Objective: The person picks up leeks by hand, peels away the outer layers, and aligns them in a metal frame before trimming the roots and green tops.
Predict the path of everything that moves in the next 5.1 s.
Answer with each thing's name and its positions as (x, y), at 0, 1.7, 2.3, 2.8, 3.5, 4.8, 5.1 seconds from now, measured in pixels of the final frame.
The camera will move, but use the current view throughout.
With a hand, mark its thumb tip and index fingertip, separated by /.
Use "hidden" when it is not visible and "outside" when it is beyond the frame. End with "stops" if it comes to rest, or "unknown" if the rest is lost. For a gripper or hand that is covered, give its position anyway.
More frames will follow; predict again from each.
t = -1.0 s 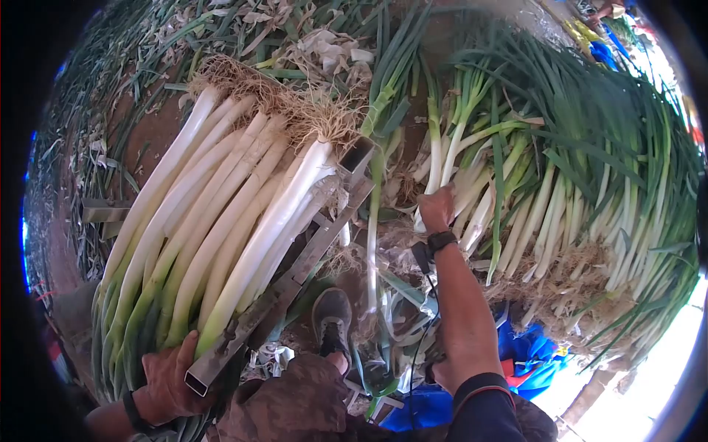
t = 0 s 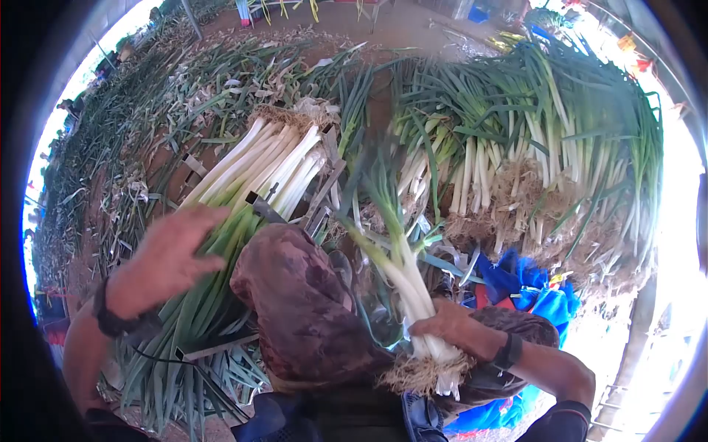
bunch of three leeks: (403, 265) (442, 262) (430, 264) (430, 281) (447, 330) (208, 309) (261, 334)
left hand: (221, 268)/(232, 214) (461, 284)/(477, 263) (446, 287)/(469, 251) (452, 296)/(467, 275) (522, 309)/(555, 233) unknown
right hand: (410, 337)/(411, 326) (604, 417)/(624, 379) unknown

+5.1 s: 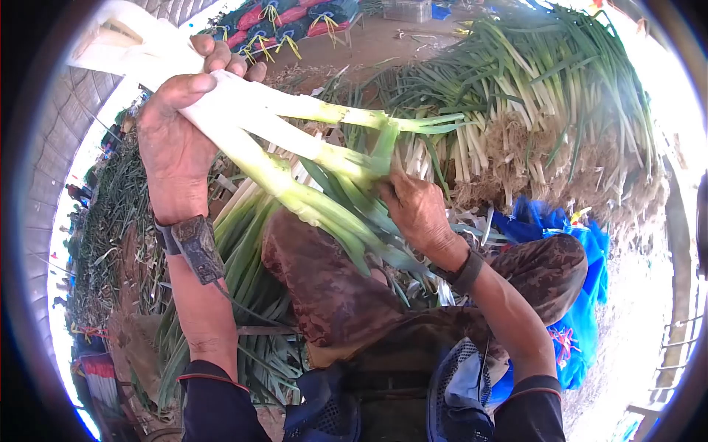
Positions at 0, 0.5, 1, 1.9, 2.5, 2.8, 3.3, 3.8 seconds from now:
bunch of three leeks: (279, 135) (258, 143) (510, 162) (267, 180) (210, 192) (254, 194) (245, 192) (245, 195)
left hand: (192, 86)/(208, 47) (183, 82)/(202, 56) (472, 160)/(458, 82) unknown
right hand: (383, 192)/(389, 179) (460, 184)/(466, 164) (520, 44)/(517, 35) unknown

